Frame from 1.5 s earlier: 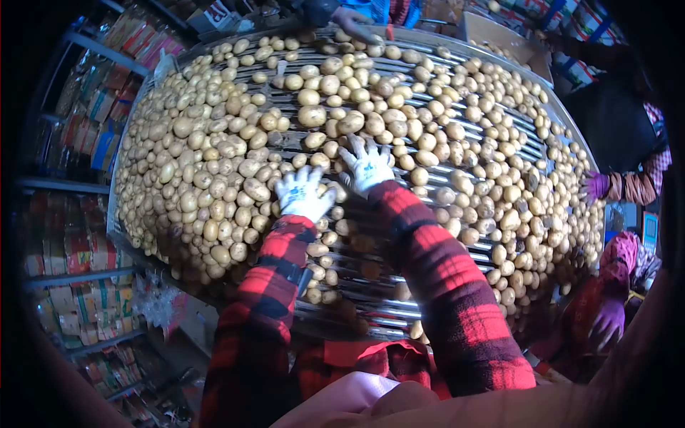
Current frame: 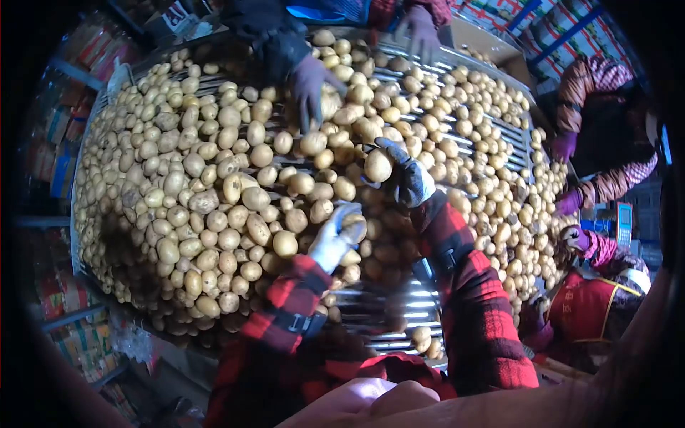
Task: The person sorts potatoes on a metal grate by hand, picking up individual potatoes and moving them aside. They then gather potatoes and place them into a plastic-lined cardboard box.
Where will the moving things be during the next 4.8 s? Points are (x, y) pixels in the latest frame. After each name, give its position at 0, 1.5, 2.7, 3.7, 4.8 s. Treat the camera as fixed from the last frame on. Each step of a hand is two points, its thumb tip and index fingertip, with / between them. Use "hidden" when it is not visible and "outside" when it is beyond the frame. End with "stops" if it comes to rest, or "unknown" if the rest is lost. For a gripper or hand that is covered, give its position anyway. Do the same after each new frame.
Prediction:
round pale potato: (378, 166) (467, 425) hidden hidden hidden
left hand: (359, 222)/(358, 205) (441, 391)/(450, 376) (460, 371)/(467, 367) (447, 362)/(452, 357) (443, 382)/(464, 379)
right hand: (393, 147)/(378, 141) (472, 427)/(477, 422) (486, 364)/(490, 356) (407, 384)/(403, 379) (492, 375)/(498, 370)

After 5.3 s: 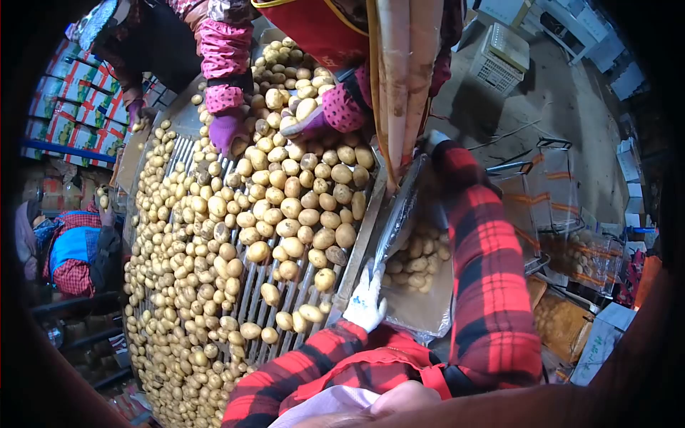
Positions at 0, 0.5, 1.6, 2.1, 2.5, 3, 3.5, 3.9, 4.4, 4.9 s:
cardboard box: (420, 251) (437, 250) (438, 248) (439, 251) (407, 301) (365, 315) stops
clear plastic liner: (405, 214) (449, 211) (447, 212) (447, 217) (436, 221) stops
left hand: (382, 300)/(380, 263) (381, 299)/(384, 266) (380, 298)/(383, 270) (379, 298)/(386, 269) (362, 345)/(364, 324) (291, 369)/(276, 350) (289, 359)/(279, 342) (287, 354)/(275, 337) (265, 330)/(255, 318) (189, 304)/(171, 300)
right hand: (426, 147)/(427, 145) (502, 211)/(491, 210) (475, 208)/(478, 204) (477, 284)/(489, 274) (439, 312)/(454, 293) (268, 316)/(245, 300) (259, 290)/(242, 276) (378, 279)/(375, 248) (276, 297)/(255, 294) (205, 320)/(183, 310)

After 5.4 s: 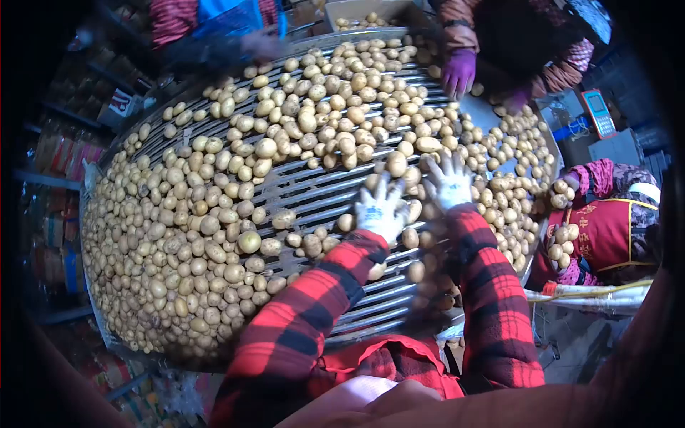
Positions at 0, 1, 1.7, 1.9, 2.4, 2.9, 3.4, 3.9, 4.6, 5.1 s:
greenish-yellow potato: (249, 242) (249, 242) (249, 242) (249, 242) (249, 242) (277, 248) (426, 376) hidden hidden hidden
left hand: (405, 210)/(401, 183) (375, 330)/(384, 316) (371, 296)/(374, 277) (383, 282)/(383, 270) (408, 335)/(420, 310) (294, 257)/(281, 232) (332, 256)/(331, 229) (352, 279)/(351, 258) (382, 317)/(390, 298) (378, 326)/(380, 316)
right hand: (427, 183)/(432, 160) (476, 208)/(487, 192) (418, 218)/(431, 204) (394, 229)/(396, 210) (478, 330)/(476, 308) (397, 305)/(393, 286) (427, 380)/(430, 359) (470, 404)/(477, 402) (420, 276)/(418, 271) (369, 215)/(377, 208)

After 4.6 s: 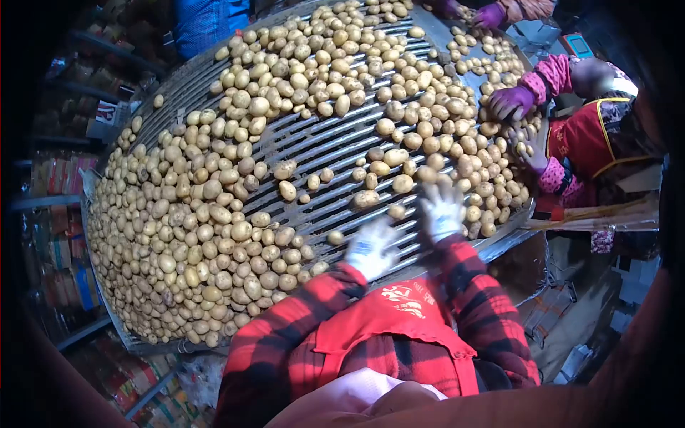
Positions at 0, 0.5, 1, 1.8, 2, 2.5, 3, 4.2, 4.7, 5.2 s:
handful of small potatoes: hidden hidden hidden hidden (321, 256) (324, 244) (313, 245) hidden hidden hidden
left hand: (394, 253)/(399, 232) (391, 263)/(392, 253) (366, 258)/(371, 245) (317, 223)/(330, 212) (312, 243)/(319, 234) (318, 229)/(328, 223) (310, 230)/(318, 222) (329, 214)/(329, 203) stops
right hand: (426, 208)/(423, 203) (367, 153)/(374, 147) (452, 340)/(451, 340) (345, 193)/(341, 187) (311, 208)/(302, 200) (355, 180)/(354, 170) (340, 186)/(330, 169) (310, 100)/(309, 95) (320, 91)/(322, 82) (236, 107)/(239, 99)

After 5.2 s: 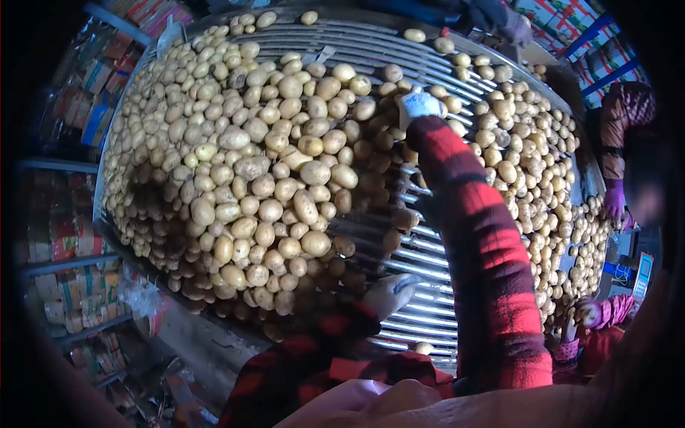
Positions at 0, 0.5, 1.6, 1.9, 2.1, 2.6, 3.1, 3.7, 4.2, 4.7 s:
handful of small potatoes: hidden hidden hidden hidden hidden hidden hidden (413, 291) (412, 271) (412, 277)
pair of potatoes: hidden (461, 158) (479, 392) (472, 408) hidden hidden hidden hidden hidden hidden
left hand: (413, 289)/(416, 281) (414, 287)/(414, 277) (409, 279)/(414, 271) (408, 279)/(414, 271) (410, 280)/(416, 273) (465, 185)/(472, 169) (482, 312)/(493, 303) (424, 269)/(428, 266) (410, 258)/(422, 248) (406, 256)/(419, 259)
right hand: (403, 109)/(408, 102) (444, 160)/(447, 153) (488, 394)/(483, 376) (478, 411)/(486, 408) (497, 371)/(512, 363) (492, 181)/(503, 164) (512, 295)/(527, 279) (455, 210)/(455, 197) (443, 195)/(444, 187) (463, 263)/(472, 244)

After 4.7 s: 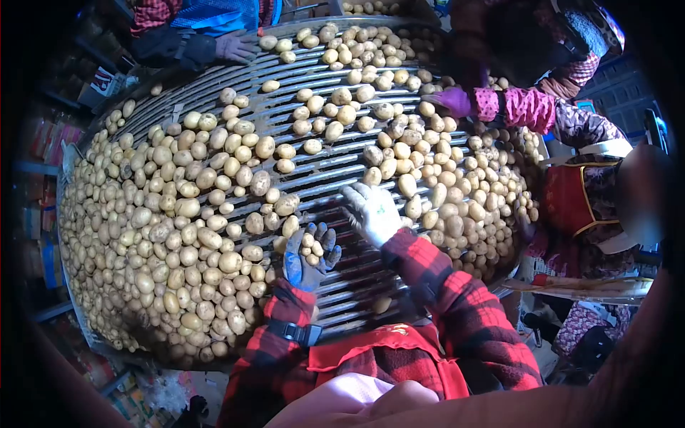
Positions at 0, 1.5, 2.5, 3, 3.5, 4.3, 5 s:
handful of small potatoes: (311, 248) (258, 310) (288, 292) (362, 301) (346, 303) (272, 319) (271, 319)
scarred potato: (286, 204) (286, 204) (357, 270) (458, 373) (485, 380) hidden hidden
left hand: (296, 234)/(307, 230) (244, 295)/(253, 287) (272, 279)/(281, 278) (354, 280)/(364, 292) (341, 292)/(350, 291) (258, 306)/(268, 311) (254, 307)/(265, 308)
right hand: (346, 212)/(343, 191) (234, 196)/(233, 190) (359, 270)/(353, 273) (474, 372)/(467, 359) (478, 375)/(489, 375) (340, 220)/(330, 206) (270, 232)/(266, 220)

